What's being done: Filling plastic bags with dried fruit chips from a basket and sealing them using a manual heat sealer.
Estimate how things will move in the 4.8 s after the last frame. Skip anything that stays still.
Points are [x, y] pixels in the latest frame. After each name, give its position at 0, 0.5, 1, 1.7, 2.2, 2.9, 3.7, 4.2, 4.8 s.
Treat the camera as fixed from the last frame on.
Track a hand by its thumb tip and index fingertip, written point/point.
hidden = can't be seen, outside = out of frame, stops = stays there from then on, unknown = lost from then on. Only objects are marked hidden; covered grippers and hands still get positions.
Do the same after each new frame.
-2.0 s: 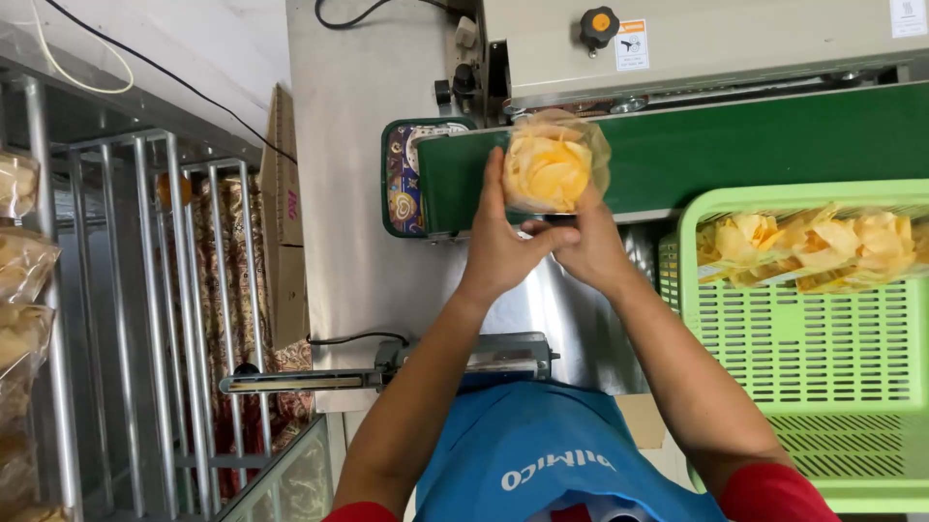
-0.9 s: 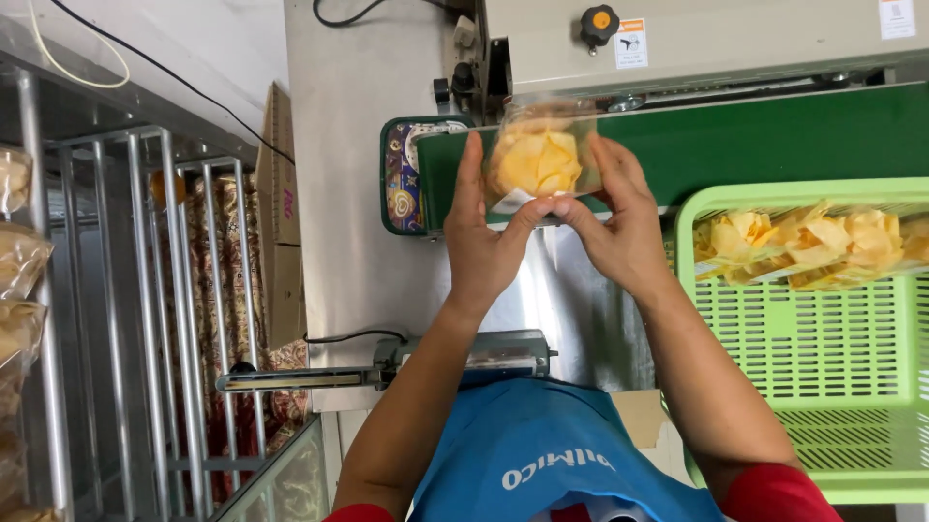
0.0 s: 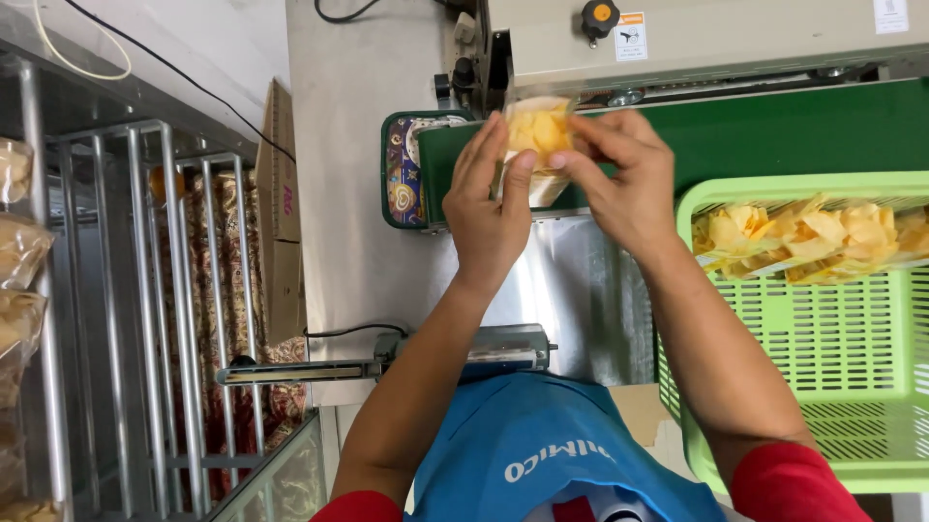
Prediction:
clear bag of fruit chips with yellow label: [537, 145] [517, 153] [530, 152] [534, 137] [530, 140] [536, 182] [535, 183] [548, 175] [546, 170]
left hand: [532, 154]/[505, 123] [446, 113]/[466, 112] [504, 161]/[496, 137] [539, 168]/[510, 150] [531, 163]/[513, 151] [539, 199]/[526, 199] [531, 169]/[529, 149] [535, 159]/[521, 160] [546, 174]/[531, 173]
right hand: [557, 154]/[572, 117] [565, 195]/[575, 145] [538, 200]/[560, 147] [545, 178]/[580, 120] [557, 165]/[566, 144] [551, 199]/[558, 184] [548, 195]/[555, 180] [555, 175]/[564, 160] [558, 167]/[574, 154]

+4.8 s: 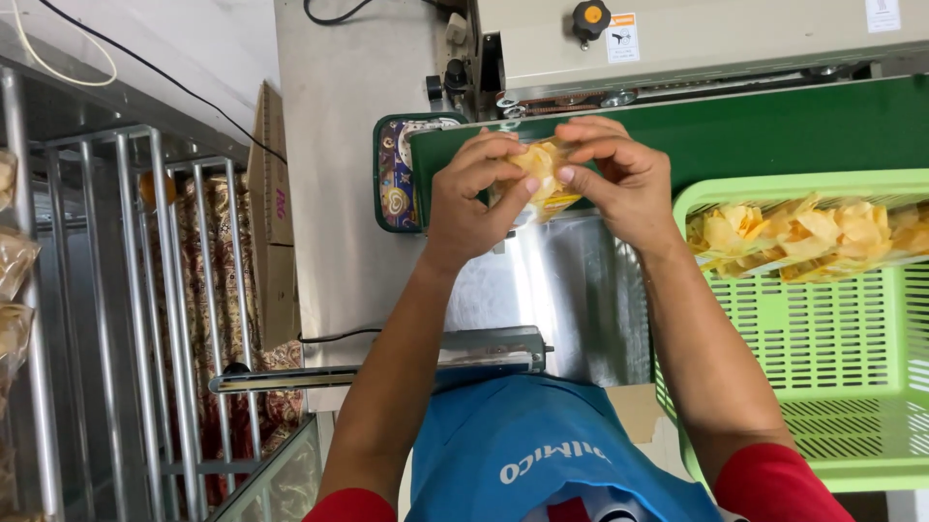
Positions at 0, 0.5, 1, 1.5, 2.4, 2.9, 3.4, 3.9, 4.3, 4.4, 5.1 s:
clear bag of fruit chips with yellow label: [539, 175] [533, 175] [532, 172] [550, 168] [553, 171] [547, 167] [545, 167] [546, 166] [546, 170] [547, 172] [551, 218]
left hand: [539, 180]/[524, 178] [533, 195]/[517, 198] [514, 178]/[518, 184] [543, 170]/[535, 169] [540, 166]/[542, 160] [543, 158]/[535, 150] [534, 157]/[530, 145] [513, 143]/[518, 155] [529, 137]/[527, 140] [530, 137]/[528, 140] [533, 205]/[533, 210]
right hand: [551, 173]/[566, 159] [555, 175]/[594, 132] [559, 165]/[592, 119] [569, 168]/[590, 112] [565, 164]/[568, 149] [568, 156]/[563, 151] [573, 142]/[566, 143] [570, 136]/[564, 139] [570, 135]/[568, 134] [570, 133]/[568, 130] [584, 203]/[574, 196]

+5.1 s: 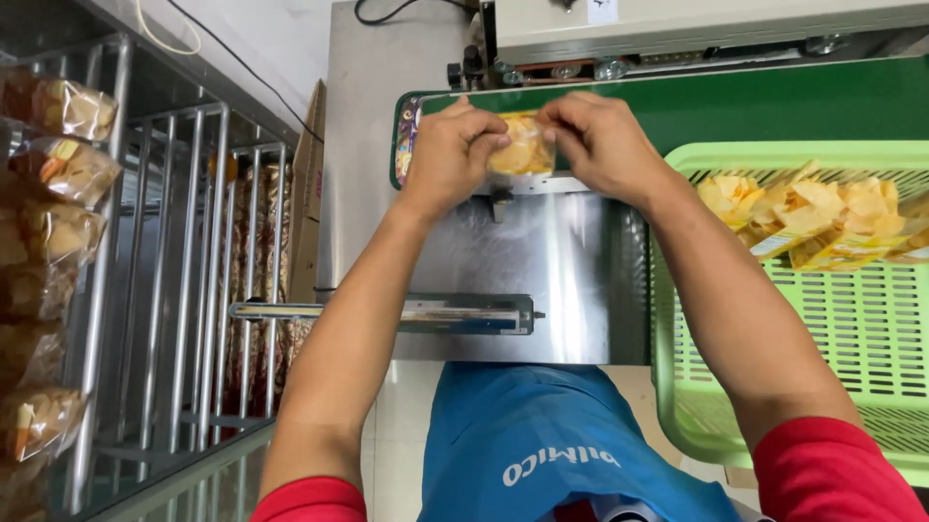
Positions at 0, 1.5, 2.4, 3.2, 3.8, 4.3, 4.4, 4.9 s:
clear bag of fruit chips with yellow label: [521, 145] [426, 270] [415, 275] [407, 271] [427, 225] [407, 246] [418, 237] [416, 235]
left hand: [505, 133]/[505, 137] [411, 325]/[422, 319] [411, 348]/[410, 332] [428, 357]/[425, 323] [425, 332]/[423, 302] [426, 323]/[423, 289] [429, 323]/[424, 287] [422, 319]/[419, 290]
right hand: [549, 130]/[542, 126] [441, 328]/[437, 325] [435, 336]/[434, 327] [397, 261]/[391, 231] [330, 276]/[323, 235] [366, 228]/[382, 192] [406, 236]/[409, 185] [403, 242]/[412, 209]

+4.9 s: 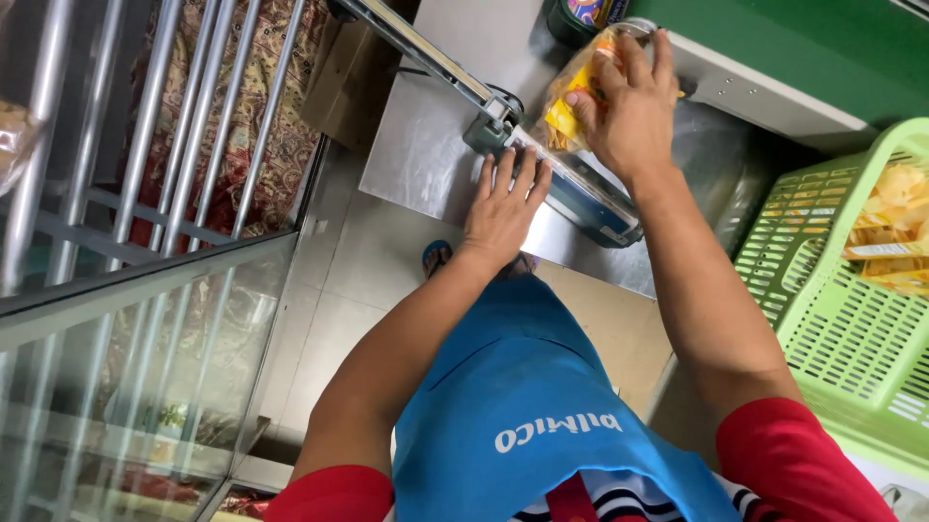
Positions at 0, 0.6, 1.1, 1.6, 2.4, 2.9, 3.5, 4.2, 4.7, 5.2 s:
clear bag of fruit chips with yellow label: [584, 93] [589, 89] [592, 90] [594, 92] [596, 93] [595, 92] [609, 87] [624, 88] [589, 94] [589, 94]
blue-grey manual heat sealer with lever: [540, 164] [489, 136] [557, 165] [560, 170] [559, 171] [558, 171] [561, 170] [572, 173] [596, 140] [507, 152]
left hand: [528, 198]/[546, 164] [524, 200]/[548, 163] [525, 201]/[547, 170] [522, 196]/[545, 170] [517, 200]/[544, 170] [517, 200]/[545, 171] [519, 199]/[546, 169] [523, 204]/[549, 167] [513, 180]/[513, 175] [461, 154]/[445, 123]
right hand: [569, 95]/[597, 55] [440, 83]/[433, 37] [639, 192]/[638, 180] [625, 186]/[623, 190] [635, 181]/[625, 184] [634, 183]/[625, 186] [639, 184]/[626, 189] [633, 191]/[627, 195] [657, 39]/outside [469, 92]/[455, 62]

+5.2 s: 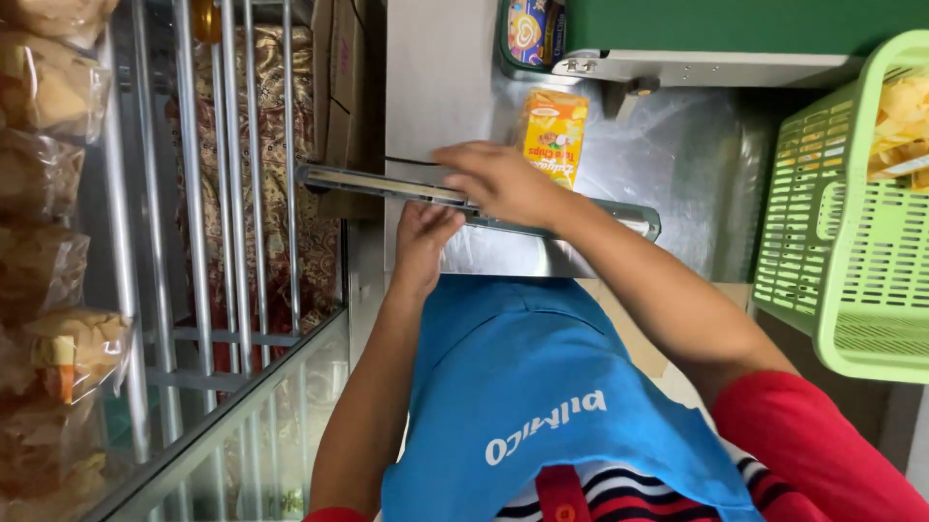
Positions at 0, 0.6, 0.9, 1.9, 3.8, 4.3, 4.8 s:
clear bag of fruit chips with yellow label: [553, 136] [559, 146] [559, 147] [544, 105] hidden hidden hidden
blue-grey manual heat sealer with lever: [501, 210] [525, 214] stops
left hand: [463, 216]/[441, 192] [572, 132]/[510, 104] [572, 138]/[543, 121] [541, 95]/[511, 61] unknown
right hand: [450, 176]/[430, 156] [560, 225]/[562, 217] [565, 222]/[561, 216] [588, 201]/[606, 161] [639, 123]/[633, 84] [736, 140]/[759, 102] outside

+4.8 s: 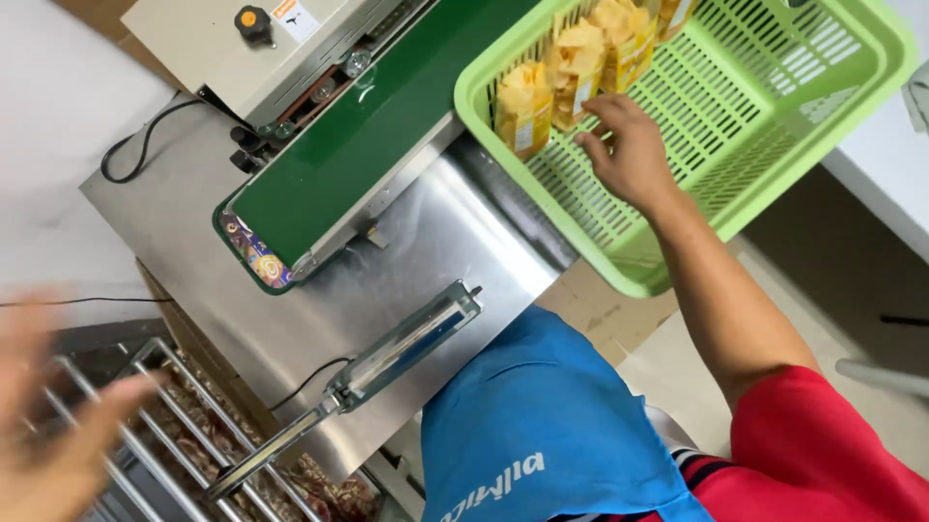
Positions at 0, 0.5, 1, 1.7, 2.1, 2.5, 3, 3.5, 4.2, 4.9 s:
clear bag of fruit chips with yellow label: [524, 109] [509, 92] [308, 174] [305, 168] [301, 157] [329, 164] [308, 167] [292, 178] [264, 182] [283, 199]
left hand: [215, 368]/[165, 274] [448, 243]/[389, 189] [359, 201]/[265, 161] [343, 213]/[202, 165] [336, 206]/[234, 173] [329, 214]/[246, 187] [329, 223]/[245, 202] [304, 230]/[245, 206] [259, 210]/[242, 205] [262, 214]/[257, 211]
right hand: [570, 137]/[572, 107] [514, 99]/[511, 97] [367, 163]/[343, 128] [315, 227]/[301, 123] [301, 225]/[295, 127] [337, 228]/[321, 161] [318, 234]/[307, 151] [325, 224]/[305, 156] [289, 191]/[279, 167] [301, 194]/[298, 185]

